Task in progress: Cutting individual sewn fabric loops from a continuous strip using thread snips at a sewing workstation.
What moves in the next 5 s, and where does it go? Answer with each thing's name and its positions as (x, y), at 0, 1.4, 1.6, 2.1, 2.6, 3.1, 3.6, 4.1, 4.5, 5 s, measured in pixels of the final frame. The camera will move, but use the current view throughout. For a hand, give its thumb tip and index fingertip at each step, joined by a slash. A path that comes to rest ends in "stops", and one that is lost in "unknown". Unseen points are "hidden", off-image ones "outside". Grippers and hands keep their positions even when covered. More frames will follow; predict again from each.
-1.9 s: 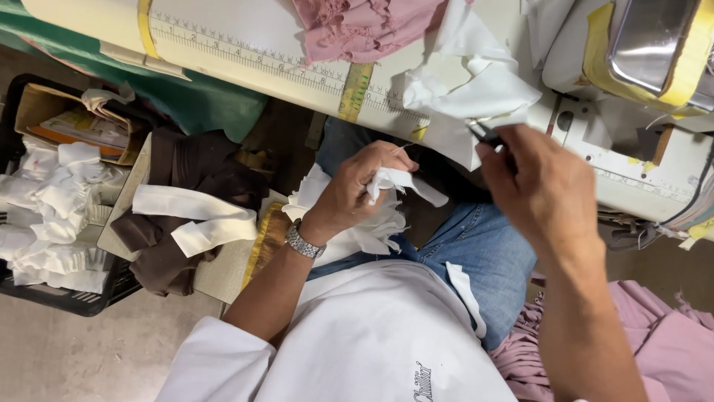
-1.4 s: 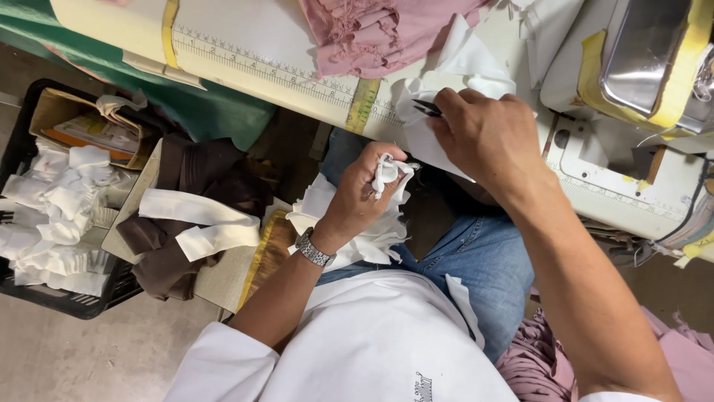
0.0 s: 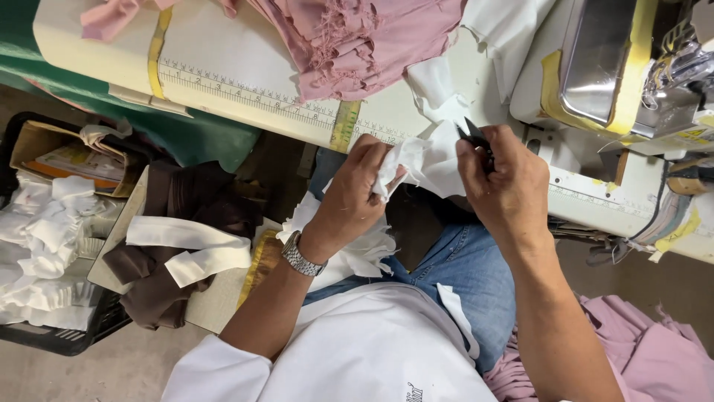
black thread snips: (475, 138) (408, 252) (465, 189) (451, 195) (456, 184) (488, 181) (479, 158) (462, 182) (479, 176) (460, 190)
chain of sewn white fabric loops: (440, 128) (468, 86) (462, 104) (478, 113) (473, 116) (471, 114) (477, 118) (473, 124) (480, 98) (467, 115)
bunch of cut white fabric loops: hidden (413, 205) (415, 207) (442, 175) (427, 194) (434, 183) (431, 204) (424, 228) (440, 179) (427, 206)
left hand: (402, 170)/(395, 161) (419, 166)/(428, 161) (417, 177)/(427, 177) (436, 180)/(450, 166) (436, 191)/(451, 151) (437, 176)/(448, 173) (424, 215)/(427, 211) (408, 240)/(426, 226) (429, 180)/(452, 154) (419, 211)/(445, 166)
right hand: (470, 141)/(480, 143) (404, 261)/(411, 243) (455, 206)/(464, 187) (456, 207)/(452, 195) (453, 193)/(464, 188) (483, 188)/(493, 178) (477, 173)/(489, 160) (460, 190)/(466, 180) (478, 186)/(480, 179) (454, 192)/(460, 184)

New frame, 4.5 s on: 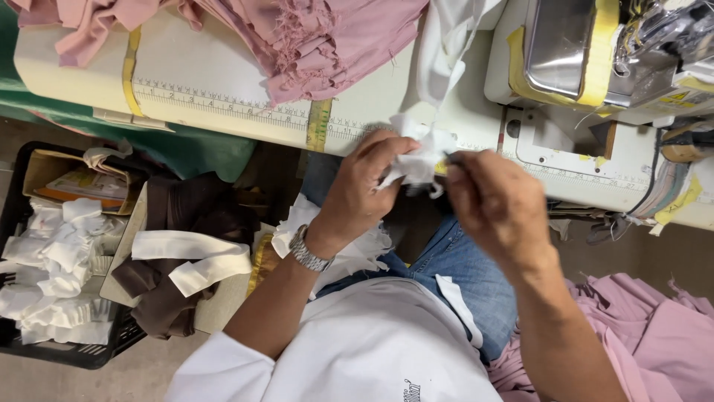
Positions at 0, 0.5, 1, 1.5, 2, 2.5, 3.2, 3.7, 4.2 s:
black thread snips: (452, 163) (434, 179) (448, 146) (465, 178) (440, 171) (454, 164) (445, 163) (435, 144) (456, 155)
chain of sewn white fabric loops: (438, 84) (427, 103) (434, 109) (420, 113) (433, 97) (446, 85) (456, 87) (430, 89) (443, 90)
bunch of cut white fabric loops: (411, 170) (400, 198) (402, 214) (394, 221) (422, 172) (409, 189) (398, 188) (383, 198) (392, 178)
left hand: (402, 172)/(418, 143) (395, 204)/(412, 156) (397, 229)/(412, 192) (395, 236)/(418, 196) (421, 178)/(436, 140) (404, 194)/(424, 143) (412, 198)/(418, 147) (397, 207)/(406, 184) (383, 186)/(407, 150)
right hand: (451, 173)/(454, 167) (428, 181)/(433, 173) (445, 154)/(462, 147) (456, 184)/(469, 182) (440, 180)/(441, 171) (445, 170)/(452, 156) (439, 171)/(444, 160) (435, 156)/(447, 145) (448, 171)/(455, 162)

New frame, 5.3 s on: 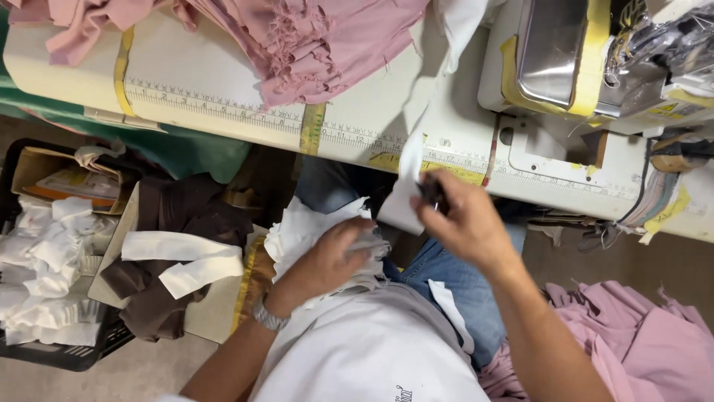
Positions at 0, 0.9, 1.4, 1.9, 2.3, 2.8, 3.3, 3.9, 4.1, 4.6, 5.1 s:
black thread snips: (431, 192) (408, 174) (424, 99) (444, 211) (424, 205) (408, 186) (420, 164) (413, 154) (400, 175) (412, 144) (445, 120)
chain of sewn white fabric loops: (415, 156) (402, 85) (401, 91) (423, 104) (422, 104) (412, 112) (431, 86) (416, 100) (414, 110) (412, 111) (391, 129)
single white fabric loop: hidden (369, 199) (281, 275) hidden hidden hidden hidden hidden hidden hidden hidden
bunch of cut white fabric loops: hidden hidden hidden (403, 194) (380, 222) (397, 189) (387, 182) (379, 198) (379, 182) (378, 206) (348, 206)
left hand: (369, 260)/(380, 226) (363, 184)/(378, 189) (351, 268)/(352, 271) (365, 200)/(390, 197) (383, 193)/(394, 192) (397, 176)/(408, 158) (389, 188)/(393, 146) (372, 198)/(387, 179) (377, 181)/(392, 154) (379, 207)/(390, 182) (354, 209)/(367, 192)
right hand: (417, 206)/(417, 183) (404, 183)/(412, 172) (401, 108)/(425, 84) (421, 206)/(424, 193) (416, 220)/(424, 199) (407, 199)/(408, 191) (418, 172)/(421, 158) (412, 164)/(417, 151) (404, 183)/(407, 173) (415, 157)/(420, 146) (443, 135)/(460, 129)

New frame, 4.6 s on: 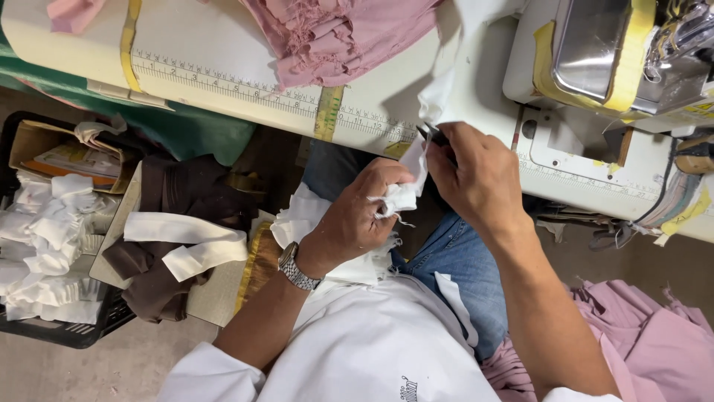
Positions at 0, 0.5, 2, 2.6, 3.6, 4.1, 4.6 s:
black thread snips: (434, 135) (468, 111) (480, 119) (439, 49) (432, 162) (412, 172) (454, 151)
chain of sewn white fabric loops: (435, 100) (412, 119) (448, 58) outside (442, 82) (428, 100) (443, 93)
bunch of cut white fabric loops: (397, 199) (366, 198) (361, 241) (345, 254) hidden hidden hidden
bunch of cut white fabric loops: hidden hidden hidden hidden (395, 166) (363, 188) (386, 176)
left hand: (398, 200)/(412, 175) (372, 201)/(387, 184) (347, 265)/(373, 239) (384, 231)/(380, 185) (415, 173)/(409, 145) (386, 184)/(390, 177) (390, 176)/(404, 164)
right hand: (435, 149)/(442, 138) (465, 127)/(482, 122) (473, 129)/(484, 123) (435, 66)/(445, 51) (428, 171)/(438, 152) (411, 183)/(419, 168) (448, 166)/(454, 160)

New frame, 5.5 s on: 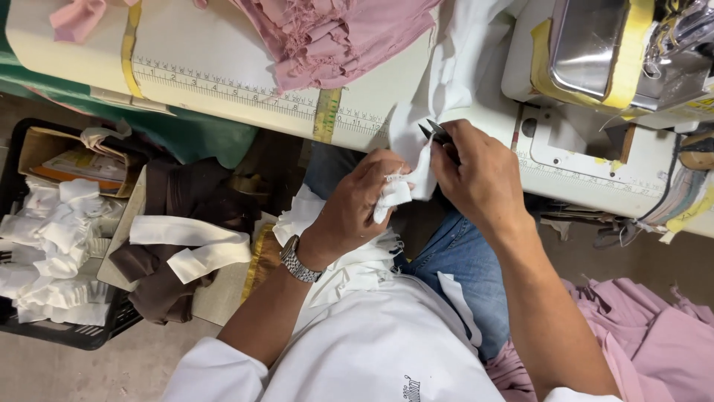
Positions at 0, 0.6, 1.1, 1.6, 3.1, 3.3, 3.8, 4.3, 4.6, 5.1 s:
black thread snips: (438, 135) (444, 135) (462, 151) (430, 163) (416, 177) (444, 151) (410, 129) (448, 101) (445, 95) (425, 84)
chain of sewn white fabric loops: (435, 95) (435, 95) (442, 95) (446, 81) (449, 79) (451, 77) (449, 83) (452, 64) (439, 87) (424, 88)
bunch of cut white fabric loops: (394, 193) (394, 196) (397, 173) (395, 174) (371, 190) (360, 189) (384, 167) (360, 175) (370, 166) (378, 132)
left hand: (402, 189)/(409, 171) (394, 197)/(406, 181) (395, 180)/(413, 155) (395, 179)/(409, 124) (384, 190)/(390, 172) (380, 185)/(383, 170) (382, 170)/(388, 145) (375, 175)/(378, 166) (388, 161)/(382, 152) (402, 136)/(396, 132)
right hand: (438, 149)/(448, 137) (443, 151)/(453, 140) (454, 165)/(458, 161) (426, 171)/(431, 159) (413, 187)/(419, 183) (445, 166)/(457, 161) (414, 145)/(426, 133) (441, 122)/(450, 102) (454, 111)/(462, 96) (422, 98)/(429, 86)

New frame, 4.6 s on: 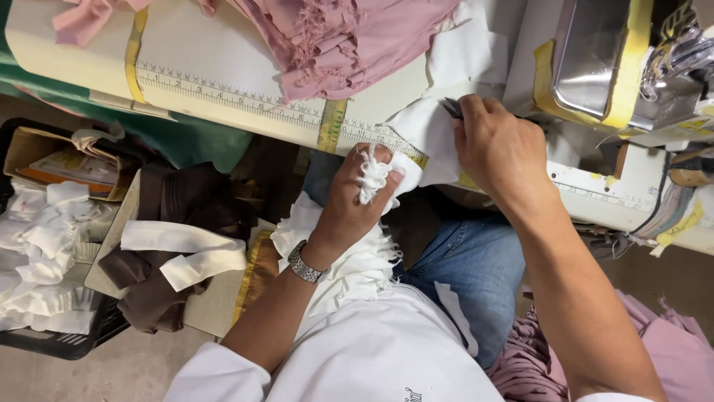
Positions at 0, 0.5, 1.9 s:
black thread snips: (453, 108) (436, 98) (397, 148)
chain of sewn white fabric loops: (446, 100) (435, 101) (420, 105)
bunch of cut white fabric loops: (379, 176) (389, 143) (370, 198)
left hand: (398, 172)/(392, 163) (414, 148)/(407, 143) (367, 210)/(384, 187)
right hand: (461, 124)/(468, 110) (432, 111)/(440, 99) (402, 158)/(422, 154)

